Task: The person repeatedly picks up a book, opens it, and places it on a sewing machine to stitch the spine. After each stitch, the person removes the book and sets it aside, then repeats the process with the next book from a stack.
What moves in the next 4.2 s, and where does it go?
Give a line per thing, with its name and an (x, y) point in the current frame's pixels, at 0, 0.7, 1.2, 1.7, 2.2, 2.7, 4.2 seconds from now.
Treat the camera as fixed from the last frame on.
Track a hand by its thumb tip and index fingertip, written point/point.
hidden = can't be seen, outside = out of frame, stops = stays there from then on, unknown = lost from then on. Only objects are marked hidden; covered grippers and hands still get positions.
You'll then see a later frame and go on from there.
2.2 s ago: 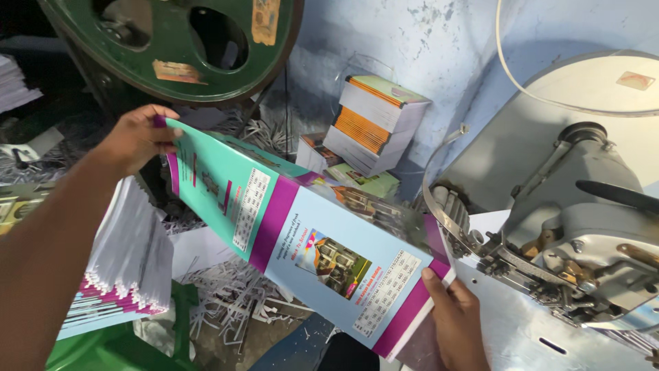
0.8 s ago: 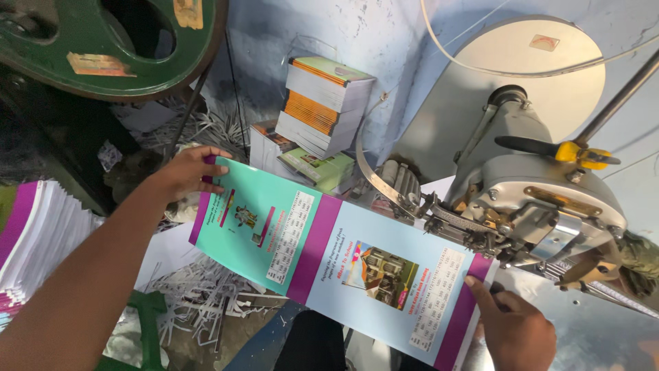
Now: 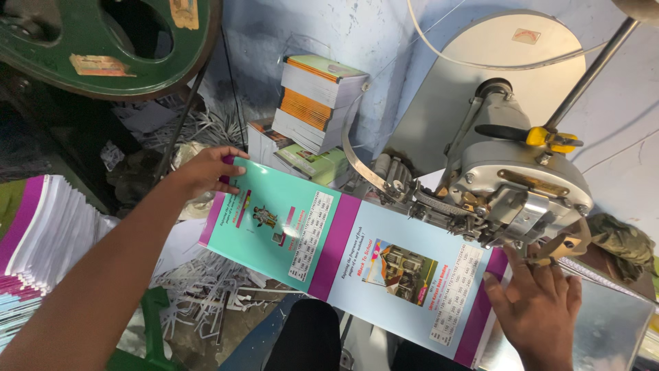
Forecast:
teal and blue notebook with purple stripes: (340, 250) (343, 252) (356, 257) (386, 269) (388, 268) (388, 267) (420, 278)
left hand: (243, 170)/(247, 161) (246, 170)/(249, 160) (256, 180)/(253, 163) (283, 187)/(282, 169) (284, 187)/(282, 169) (284, 186)/(282, 168) (315, 197)/(313, 178)
right hand: (485, 283)/(509, 247) (489, 282)/(513, 250) (504, 290)/(532, 260) (543, 304)/(571, 271) (526, 289)/(555, 265) (513, 288)/(533, 261) (505, 282)/(527, 259)

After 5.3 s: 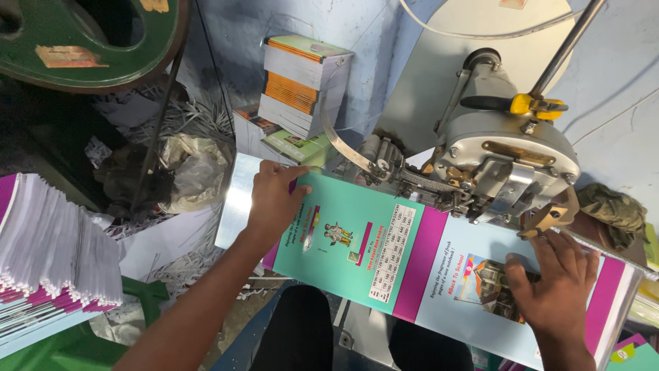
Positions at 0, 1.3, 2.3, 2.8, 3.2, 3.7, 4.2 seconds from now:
teal and blue notebook with purple stripes: (422, 266) (481, 285) (512, 300) (537, 308) (543, 311) (545, 313) (593, 311)
left hand: (308, 190)/(306, 167) (345, 213)/(350, 196) (364, 220)/(374, 207) (389, 227)/(398, 215) (394, 229)/(403, 216) (396, 231)/(405, 218) (425, 244)/(433, 226)
right hand: (511, 263)/(533, 240) (483, 263)/(508, 229) (460, 259)/(489, 224) (485, 266)/(518, 236) (491, 267)/(523, 239) (489, 267)/(526, 240) (470, 270)/(495, 221)

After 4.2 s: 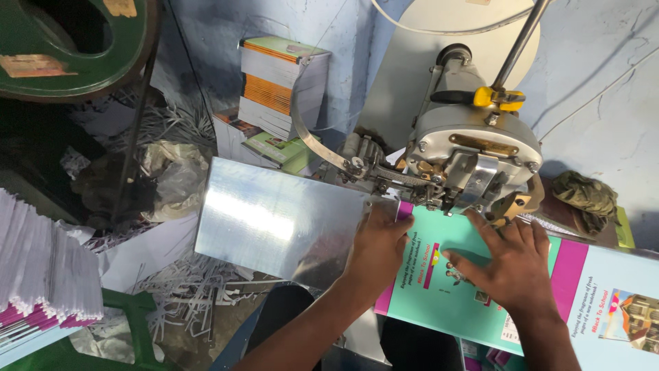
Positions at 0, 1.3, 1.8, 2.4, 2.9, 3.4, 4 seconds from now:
teal and blue notebook with purple stripes: (564, 293) (590, 317) (606, 324) (600, 332) (639, 362) outside outside
left hand: (405, 238)/(413, 220) (417, 265)/(426, 234) (428, 266)/(440, 234) (438, 278)/(449, 235) (471, 313)/(471, 253) (493, 345)/(512, 297) (489, 344)/(507, 293)
right hand: (449, 260)/(472, 212) (497, 278)/(510, 224) (578, 309)/(557, 247) (597, 312)/(587, 276) outside outside outside

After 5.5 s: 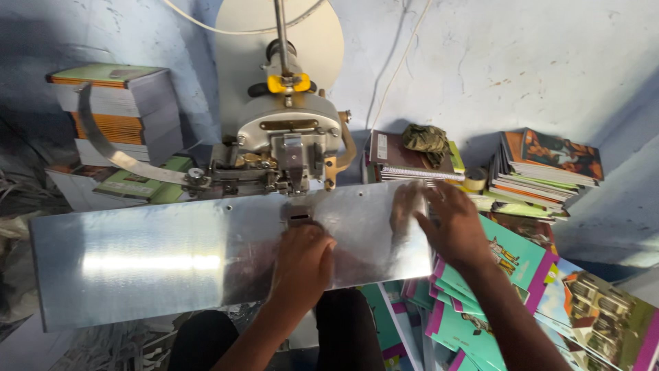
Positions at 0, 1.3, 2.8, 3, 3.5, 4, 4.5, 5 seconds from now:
left hand: (329, 248)/(330, 245) (150, 271)/(145, 247) outside outside outside outside outside outside
right hand: (417, 218)/(424, 192) (188, 230)/(170, 208) (151, 233)/(151, 203) (153, 233)/(153, 202) (154, 231)/(153, 201) (159, 229)/(160, 197) (58, 289)/(65, 257) outside

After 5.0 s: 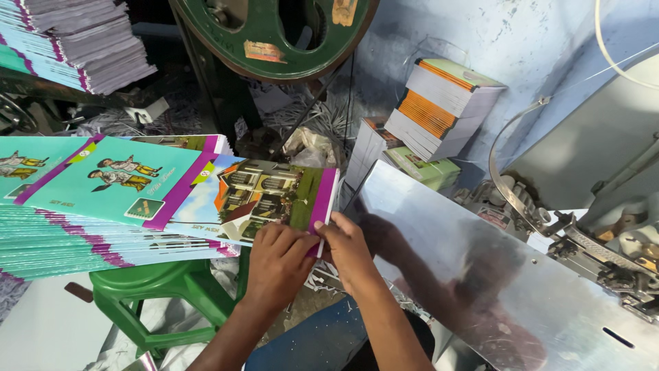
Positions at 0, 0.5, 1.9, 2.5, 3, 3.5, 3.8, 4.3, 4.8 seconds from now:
teal and blue notebook with purple stripes: (183, 192) (230, 201) (249, 199) (247, 202) stops
left hand: (316, 253)/(315, 238) (303, 204)/(294, 191) (319, 172)/(317, 162) (315, 174)/(318, 161) (311, 176)/(312, 165) (310, 179)/(318, 164) (316, 182)/(321, 165) (322, 186)/(322, 168) (322, 184)/(314, 173)
right hand: (320, 224)/(314, 224) (365, 240)/(363, 223) (375, 248)/(370, 236) (398, 243)/(380, 246) (397, 245)/(379, 245) (393, 245)/(375, 245) (396, 243)/(378, 244) (373, 251)/(366, 239) (374, 253)/(366, 242)

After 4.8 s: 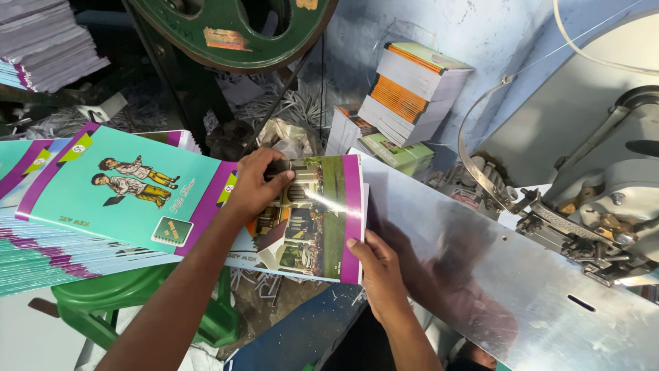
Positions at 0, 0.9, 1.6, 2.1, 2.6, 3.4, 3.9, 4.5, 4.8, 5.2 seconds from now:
teal and blue notebook with purple stripes: (208, 206) (263, 219) (316, 228) (332, 220) (343, 210) (334, 231) (315, 203) (297, 177) (297, 159) (290, 152)
left hand: (292, 176)/(283, 165) (275, 157)/(261, 164) (245, 136)/(225, 139) (222, 143)/(209, 142) (172, 135)/(183, 118) (210, 121)/(210, 111) (186, 85)/(183, 75) (172, 68)/(168, 57) (174, 48)/(170, 38) (170, 46)/(166, 36)
right hand: (350, 243)/(341, 232) (407, 279)/(397, 272) (458, 305)/(454, 289) (474, 314)/(467, 304) (504, 318)/(487, 304) (547, 338)/(527, 312) (498, 316)/(477, 308) (460, 261)/(437, 251) (455, 240)/(440, 247) (440, 233)/(423, 228)

